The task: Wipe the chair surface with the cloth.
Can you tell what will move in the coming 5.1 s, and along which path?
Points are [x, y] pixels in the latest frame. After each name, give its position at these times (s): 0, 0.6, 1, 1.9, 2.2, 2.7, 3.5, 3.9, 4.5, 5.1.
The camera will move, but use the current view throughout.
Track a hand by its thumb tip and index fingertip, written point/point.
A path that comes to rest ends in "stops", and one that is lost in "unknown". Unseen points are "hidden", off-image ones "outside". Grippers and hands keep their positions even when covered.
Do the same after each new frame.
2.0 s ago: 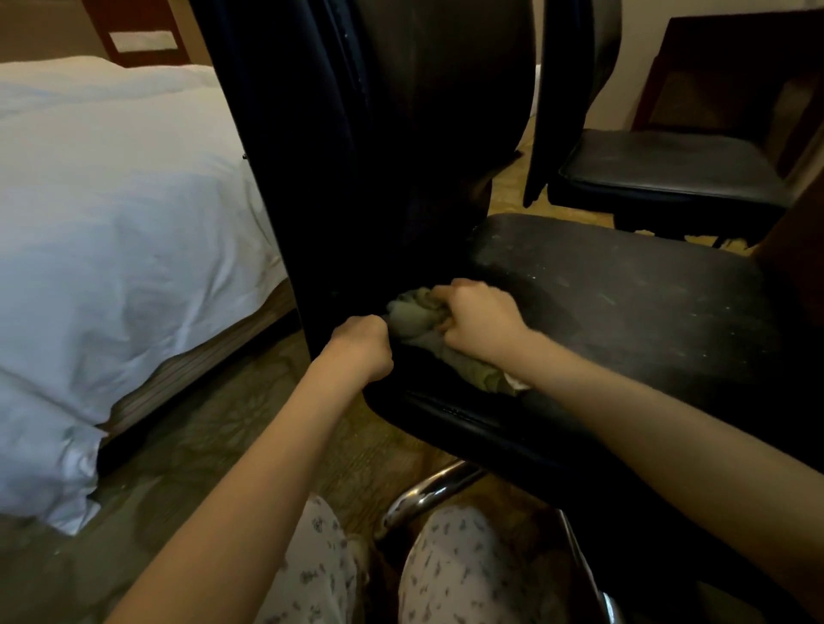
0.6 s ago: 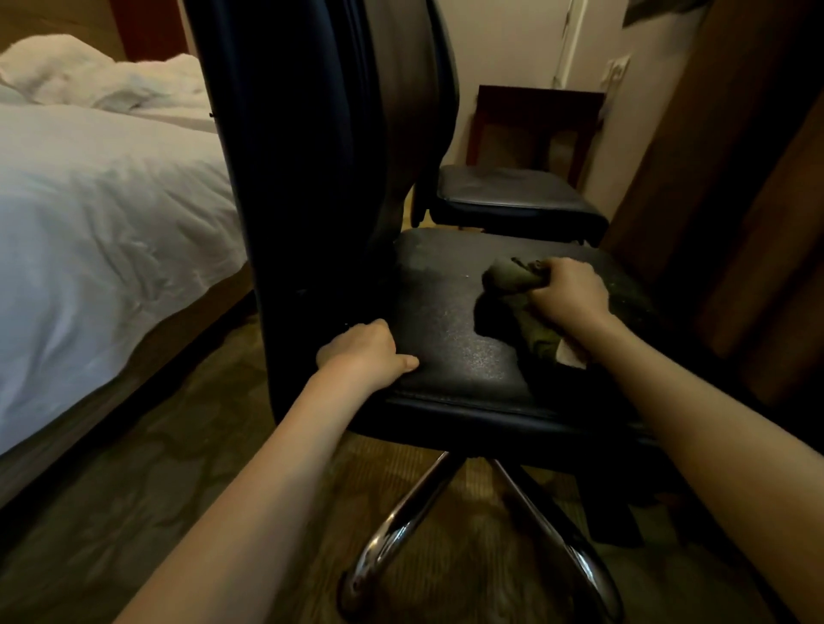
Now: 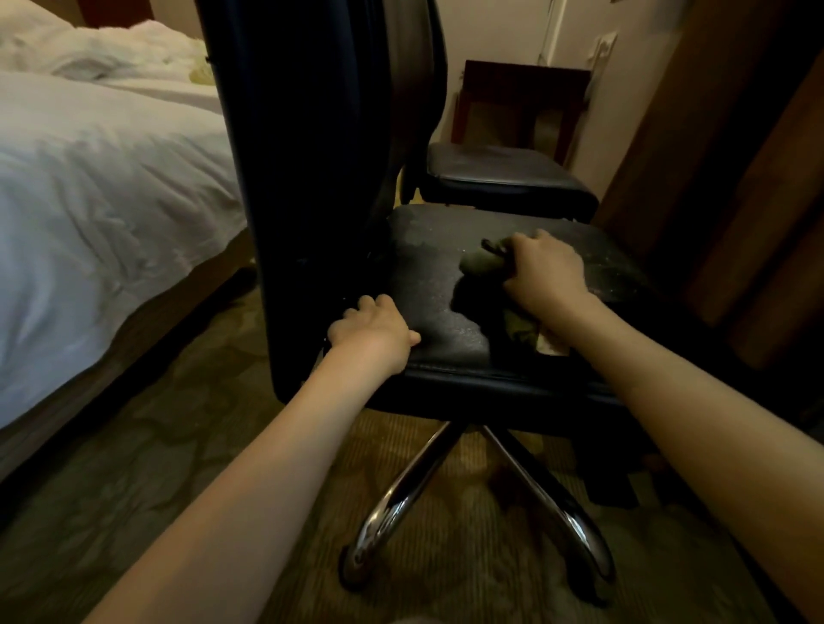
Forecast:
olive green cloth: [512, 293] [524, 296] [497, 305] [517, 298] [513, 289] [498, 307] [434, 287] [536, 295] [490, 303] [455, 335]
black leather swivel chair: [431, 270] [434, 271] [450, 271] [480, 271] [499, 284] [479, 282] [526, 269] [513, 268] [504, 286] [504, 286]
left hand: [408, 327]/[373, 299] [373, 305]/[342, 279] [458, 328]/[402, 288] [400, 303]/[363, 262] [510, 354]/[460, 268] [470, 361]/[433, 294] [416, 328]/[411, 312] [420, 301]/[412, 285] [385, 322]/[384, 291] [359, 313]/[383, 304]
right hand: [503, 272]/[511, 250] [517, 272]/[524, 256] [500, 283]/[491, 254] [520, 276]/[526, 269] [519, 262]/[517, 252] [489, 280]/[481, 261] [427, 267]/[448, 244] [542, 276]/[555, 259] [495, 282]/[502, 257] [465, 303]/[478, 268]

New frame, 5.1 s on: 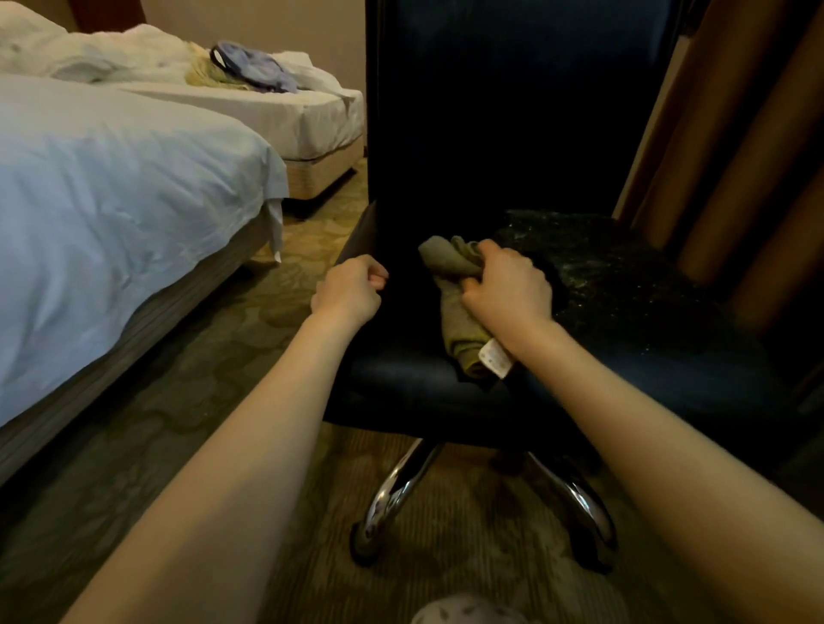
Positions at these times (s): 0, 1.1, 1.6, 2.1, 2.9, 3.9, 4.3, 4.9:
olive green cloth: [458, 306] [467, 331] [567, 299] [691, 331] [749, 331] [764, 331] [732, 355] [480, 295]
black leather swivel chair: [509, 251] [509, 251] [509, 251] [509, 251] [509, 251] [515, 251] [548, 252] [534, 255]
left hand: [365, 290]/[388, 279] [425, 303]/[397, 276] [502, 298]/[488, 263] [519, 318]/[502, 275] [504, 317]/[505, 283] [474, 289]/[492, 261] [431, 293]/[450, 285] [389, 285]/[358, 254]
right hand: [467, 274]/[478, 241] [476, 295]/[481, 258] [582, 269]/[588, 239] [701, 305]/[714, 276] [773, 300]/[783, 264] [758, 312]/[774, 296] [715, 301]/[729, 274] [487, 269]/[489, 244]

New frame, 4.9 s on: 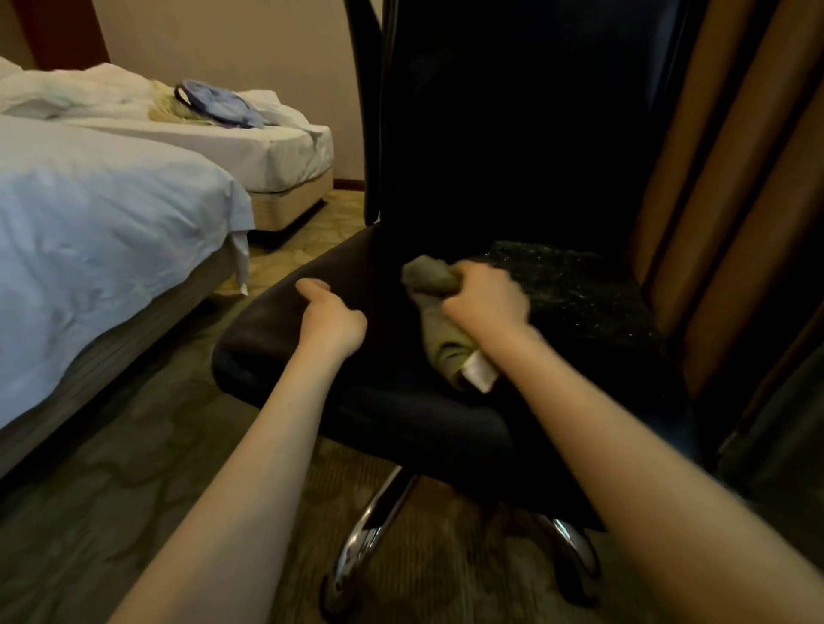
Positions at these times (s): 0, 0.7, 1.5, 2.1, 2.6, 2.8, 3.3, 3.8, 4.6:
olive green cloth: [442, 322] [482, 311] [653, 327] [684, 368] [632, 323] [637, 311] [646, 307] [418, 256] [449, 257]
black leather swivel chair: [489, 280] [496, 282] [511, 279] [521, 273] [542, 267] [533, 268] [535, 275] [541, 277] [530, 269]
left hand: [348, 316]/[315, 285] [370, 336]/[356, 302] [466, 344]/[469, 306] [531, 332]/[514, 307] [504, 335]/[479, 305] [498, 337]/[471, 306] [475, 336]/[445, 309] [443, 332]/[411, 305] [427, 299]/[412, 278]
right hand: [447, 296]/[448, 271] [493, 289]/[491, 261] [666, 309]/[662, 286] [683, 345]/[682, 335] [632, 303]/[621, 272] [637, 280]/[634, 253] [650, 279]/[654, 266] [422, 237]/[434, 212] [455, 235]/[472, 213]

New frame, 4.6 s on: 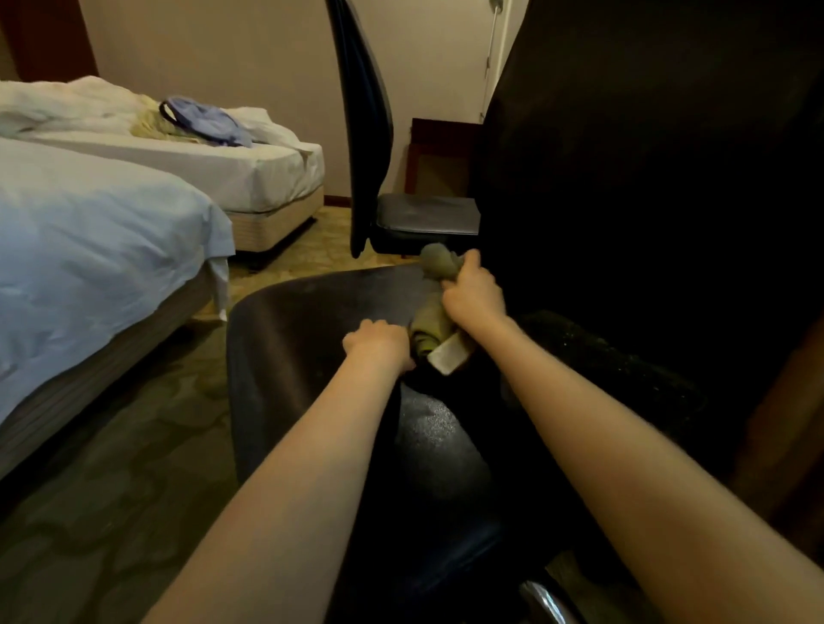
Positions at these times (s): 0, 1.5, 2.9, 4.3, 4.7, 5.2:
olive green cloth: [438, 310] [560, 352] [624, 394] [595, 331] [537, 302] [616, 352]
left hand: [412, 362]/[396, 333] [423, 364]/[424, 307] [495, 362]/[474, 334] [569, 360]/[543, 346] [555, 353]/[534, 342] [551, 358]/[537, 354]
right hand: [444, 287]/[464, 262] [571, 312]/[574, 284] [602, 356]/[573, 335] [586, 299]/[567, 275] [534, 288]/[539, 281] [607, 328]/[608, 315]

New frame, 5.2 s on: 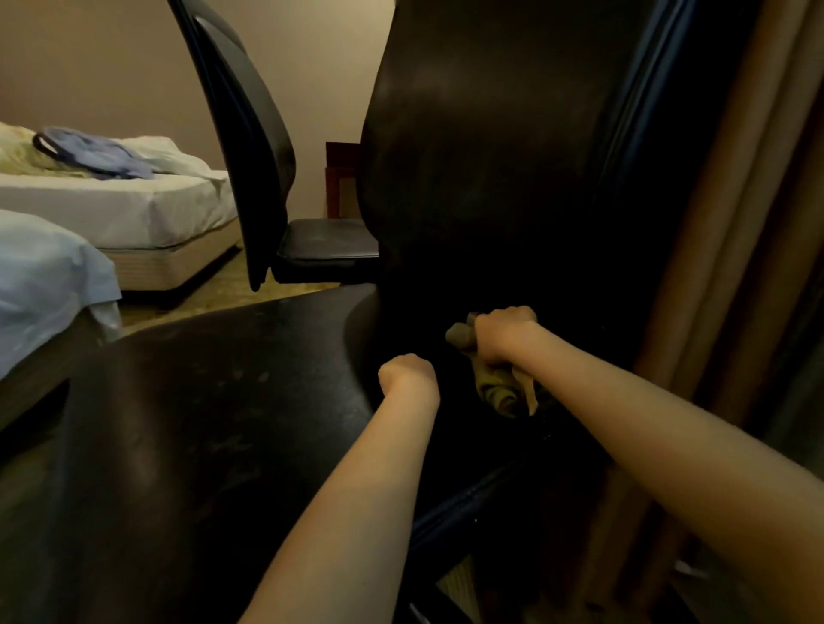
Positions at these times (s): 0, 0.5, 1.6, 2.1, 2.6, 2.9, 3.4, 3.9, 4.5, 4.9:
olive green cloth: [492, 368] [609, 435] [531, 389] [556, 479] [496, 484] [436, 508] outside outside [225, 486] [208, 518]
left hand: [423, 383]/[415, 378] [419, 388]/[406, 371] [417, 412]/[430, 356] [418, 406]/[424, 369] [416, 415]/[417, 371] [408, 426]/[418, 383] [379, 438]/[413, 402] [307, 504]/[313, 487] [152, 415]/[211, 417] [53, 444]/[134, 442]
right hand: [479, 345]/[483, 330] [578, 392]/[592, 406] [505, 375]/[478, 348] [572, 447]/[504, 445] [543, 474]/[466, 477] [471, 534]/[422, 495] outside/[450, 602] outside [231, 533]/[212, 465] [236, 500]/[172, 452]

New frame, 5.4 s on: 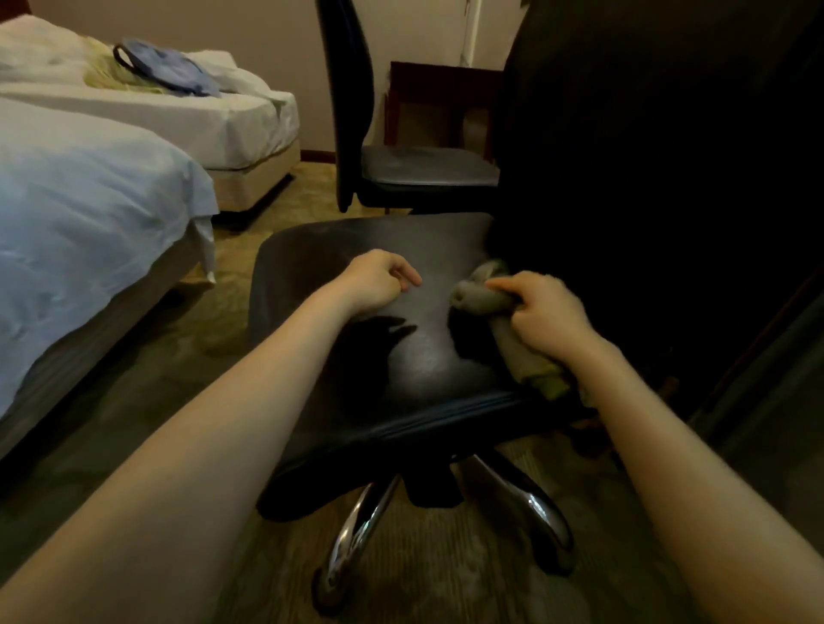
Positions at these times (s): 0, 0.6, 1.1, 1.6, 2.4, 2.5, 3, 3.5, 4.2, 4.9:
olive green cloth: [511, 328] [546, 271] [738, 370] [723, 329] [664, 304] [653, 334] [618, 309] [763, 319] [797, 317] [664, 306]
left hand: [385, 282]/[418, 290] [496, 298]/[468, 287] [494, 293]/[471, 287] [501, 299]/[473, 291] [586, 277]/[592, 281] [617, 275]/[628, 275] [561, 301]/[550, 287] [574, 304]/[583, 311] [597, 299]/[588, 301] [598, 303]/[585, 301]
right hand: [522, 303]/[483, 271] [548, 257]/[537, 244] [723, 331]/[671, 326] [743, 339]/[699, 316] [692, 323]/[640, 288] [677, 355]/[630, 316] [613, 286]/[604, 279] [761, 281]/[701, 267] outside/[775, 284] [665, 301]/[652, 261]

